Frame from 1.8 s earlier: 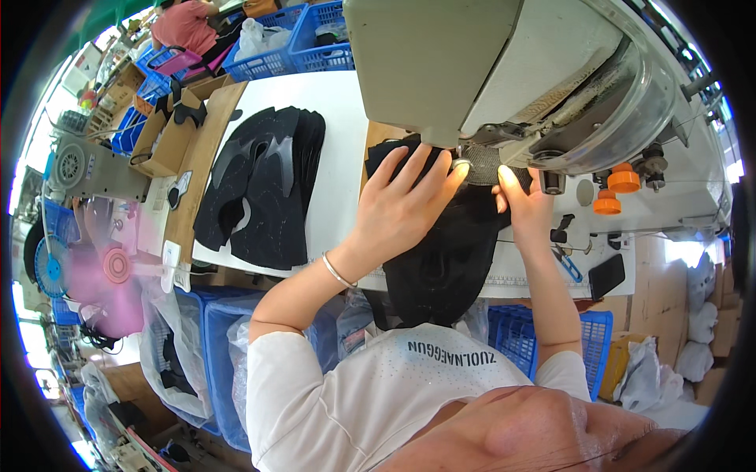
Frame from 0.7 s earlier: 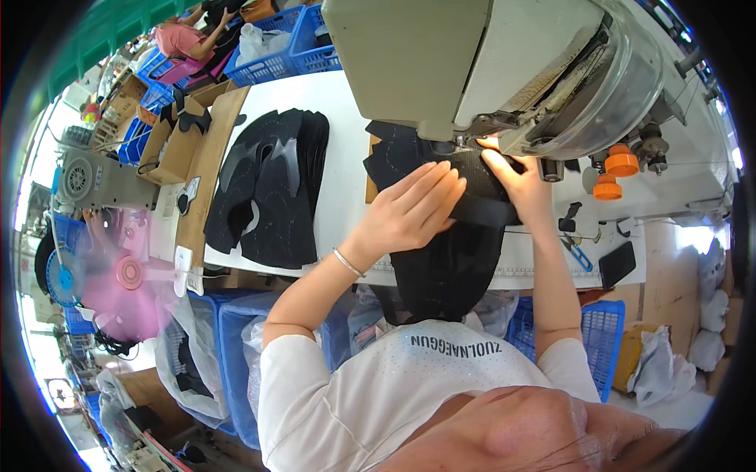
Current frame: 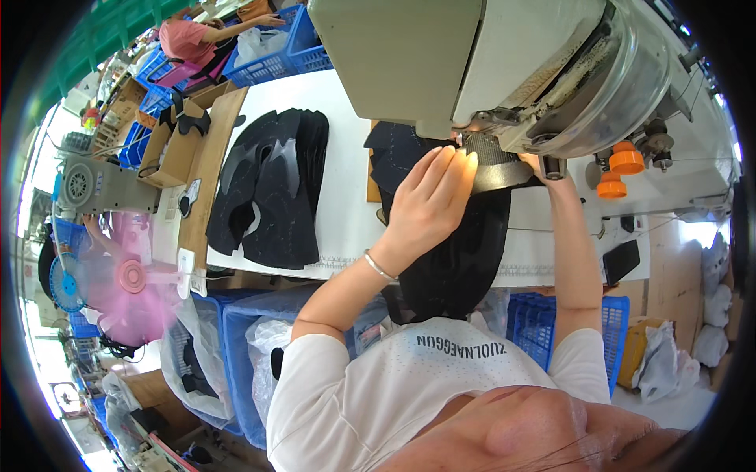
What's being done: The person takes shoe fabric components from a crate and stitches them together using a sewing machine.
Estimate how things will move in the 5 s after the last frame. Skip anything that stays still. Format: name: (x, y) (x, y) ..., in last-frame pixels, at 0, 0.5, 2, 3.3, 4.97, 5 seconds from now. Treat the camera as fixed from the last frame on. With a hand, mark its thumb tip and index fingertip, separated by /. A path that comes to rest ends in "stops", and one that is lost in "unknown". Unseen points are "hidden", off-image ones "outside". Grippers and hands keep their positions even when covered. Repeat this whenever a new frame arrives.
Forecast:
black fabric shoe upper: (484, 160) (485, 161) (489, 173) (476, 157) (260, 175) (260, 175)
black fabric shoe upper: (456, 257) (456, 257) (456, 257) (456, 257) (435, 245) (437, 244)
left hand: (458, 192)/(471, 159) (463, 194)/(479, 174) (445, 189)/(466, 178) (427, 119)/(426, 119) (400, 221)/(378, 183) (404, 220)/(384, 184)
right hand: (505, 144)/(509, 134) (516, 151)/(516, 144) (484, 202)/(492, 174) (475, 172)/(473, 154) (470, 235)/(473, 215) (472, 234)/(475, 215)

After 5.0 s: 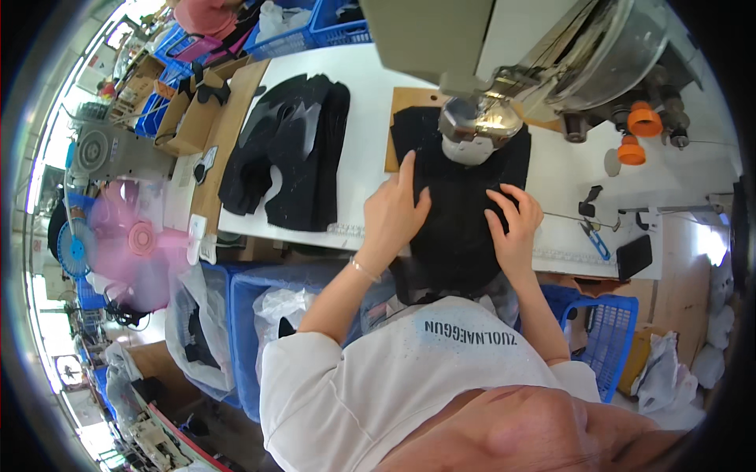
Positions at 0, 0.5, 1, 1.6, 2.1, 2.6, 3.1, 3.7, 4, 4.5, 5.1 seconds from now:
black fabric shoe upper: (457, 215) (497, 187) (499, 190) (497, 190) (499, 190) (508, 185) (516, 172) (513, 156) (515, 149) (532, 150) (503, 156)
left hand: (424, 193)/(408, 155) (453, 155)/(457, 120) (463, 155)/(479, 139) (462, 158)/(476, 146) (461, 162)/(475, 156) (460, 152)/(478, 138) (507, 187)/(504, 145) (478, 159)/(495, 135) (465, 153)/(492, 132) (448, 128)/(465, 114) (459, 177)/(478, 157)
right hand: (491, 214)/(495, 194) (508, 158)/(510, 129) (509, 147)/(510, 135) (511, 142)/(518, 138) (513, 141)/(517, 141) (522, 131)/(525, 135) (520, 137)/(532, 118) (524, 135)/(530, 129) (526, 136)/(529, 137) (512, 150)/(513, 132) (511, 139)/(516, 126)

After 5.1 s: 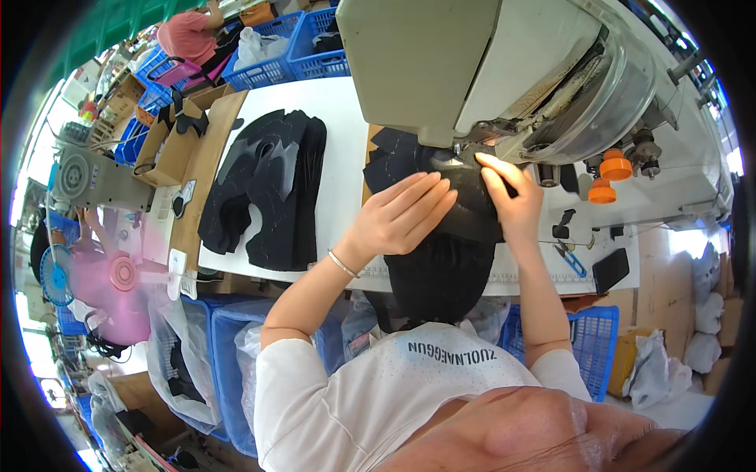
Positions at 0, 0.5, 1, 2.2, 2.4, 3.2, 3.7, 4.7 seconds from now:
black fabric shoe upper: (475, 189) (480, 174) (480, 169) (488, 187) (484, 191) (478, 180) (473, 169) (249, 185)
left hand: (432, 213)/(451, 193) (438, 192)/(458, 166) (458, 197)/(469, 179) (452, 189)/(471, 177) (449, 194)/(468, 182) (433, 180)/(445, 171) (427, 146)/(431, 139) (209, 147)/(212, 141)
right hand: (482, 171)/(487, 157) (498, 160)/(501, 156) (504, 157)/(505, 149) (495, 174)/(498, 167) (493, 190)/(495, 169) (460, 225)/(462, 206) (462, 186)/(461, 171) (481, 222)/(475, 215)

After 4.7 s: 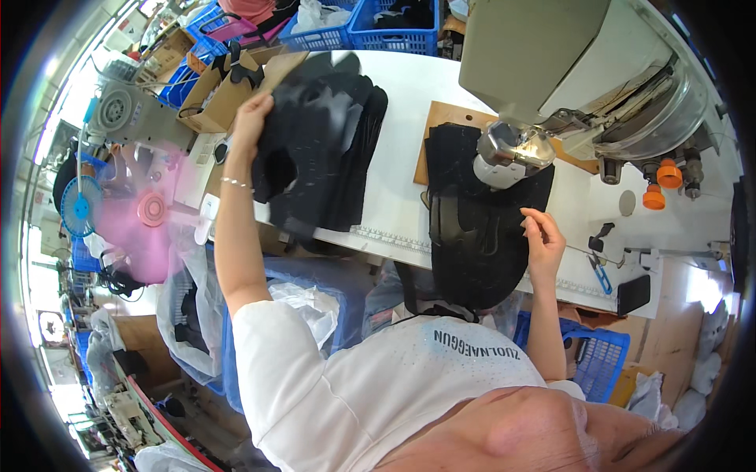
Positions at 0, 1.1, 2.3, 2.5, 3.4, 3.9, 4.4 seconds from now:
black fabric shoe upper: (480, 227) (534, 208) (538, 206) (538, 208) (546, 219) (556, 225) (542, 216)
left hand: (270, 96)/(273, 92) (475, 193)/(462, 142) (492, 167)/(512, 161) (482, 201)/(505, 187) (324, 424)/(318, 415) (286, 452)/(300, 412) (486, 186)/(508, 176)
right hand: (527, 218)/(522, 210) (536, 180)/(543, 163) (541, 165)/(542, 153) (541, 161)/(544, 157) (537, 158)/(540, 154) (533, 161)/(536, 153) (537, 177)/(539, 164)

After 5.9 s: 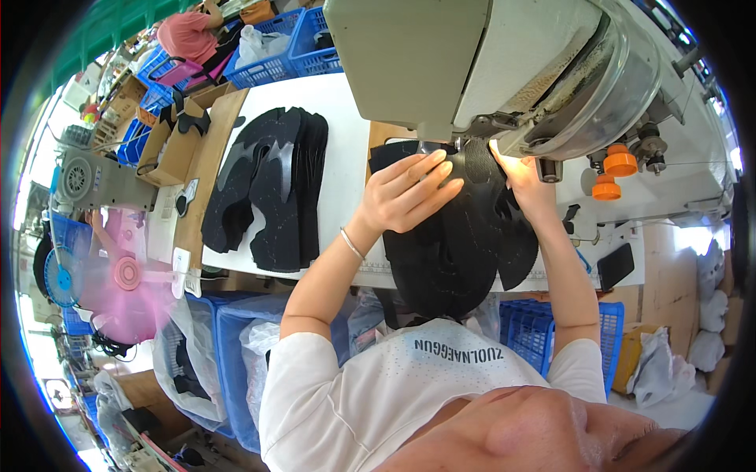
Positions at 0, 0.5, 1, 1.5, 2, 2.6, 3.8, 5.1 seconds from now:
black fabric shoe upper: (482, 210) (489, 200) (487, 184) (487, 171) (498, 176) (487, 178) (483, 164) (486, 177)
left hand: (441, 188)/(455, 180) (480, 216)/(480, 175) (466, 201)/(474, 169) (433, 187)/(458, 162) (423, 157)/(436, 145) (439, 193)/(457, 171) (459, 188)/(472, 174) (450, 187)/(465, 182)
right hand: (493, 166)/(502, 157) (494, 156)/(505, 137) (497, 155)/(506, 146) (500, 166)/(500, 159) (486, 179)/(488, 159) (493, 146)/(504, 148) (509, 152)/(514, 150) (487, 190)/(489, 172)

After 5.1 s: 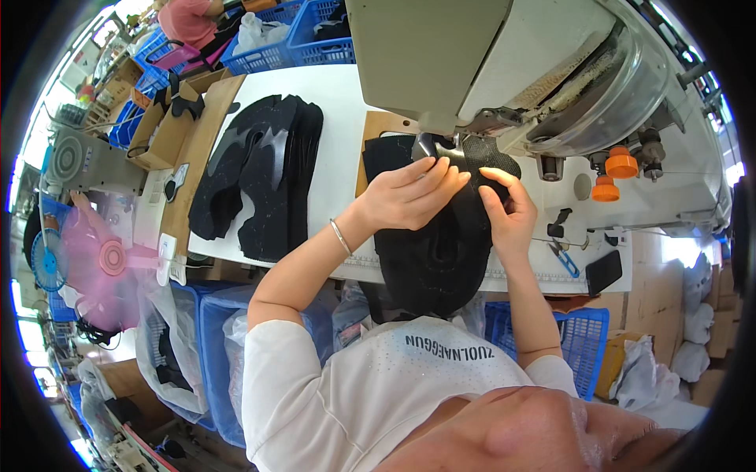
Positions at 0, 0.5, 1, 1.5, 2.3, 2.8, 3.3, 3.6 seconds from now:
black fabric shoe upper: (482, 175) (479, 173) (474, 164) (465, 162) (263, 166) (254, 163) stops
black fabric shoe upper: (432, 254) (432, 254) (432, 254) (432, 254) (432, 254) (432, 254) (440, 228) (485, 224)
left hand: (444, 183)/(460, 179) (432, 182)/(446, 171) (424, 156)/(441, 144) (428, 108)/(432, 113) (217, 145)/(211, 130) (319, 205)/(299, 157) (400, 215)/(373, 173) (422, 190)/(408, 146)
right hand: (481, 189)/(484, 170) (458, 216)/(460, 199) (457, 184)/(455, 171) (469, 172)/(465, 160) (484, 236)/(481, 228) (465, 236)/(463, 226) (489, 221)/(490, 207) (475, 185)/(473, 155)

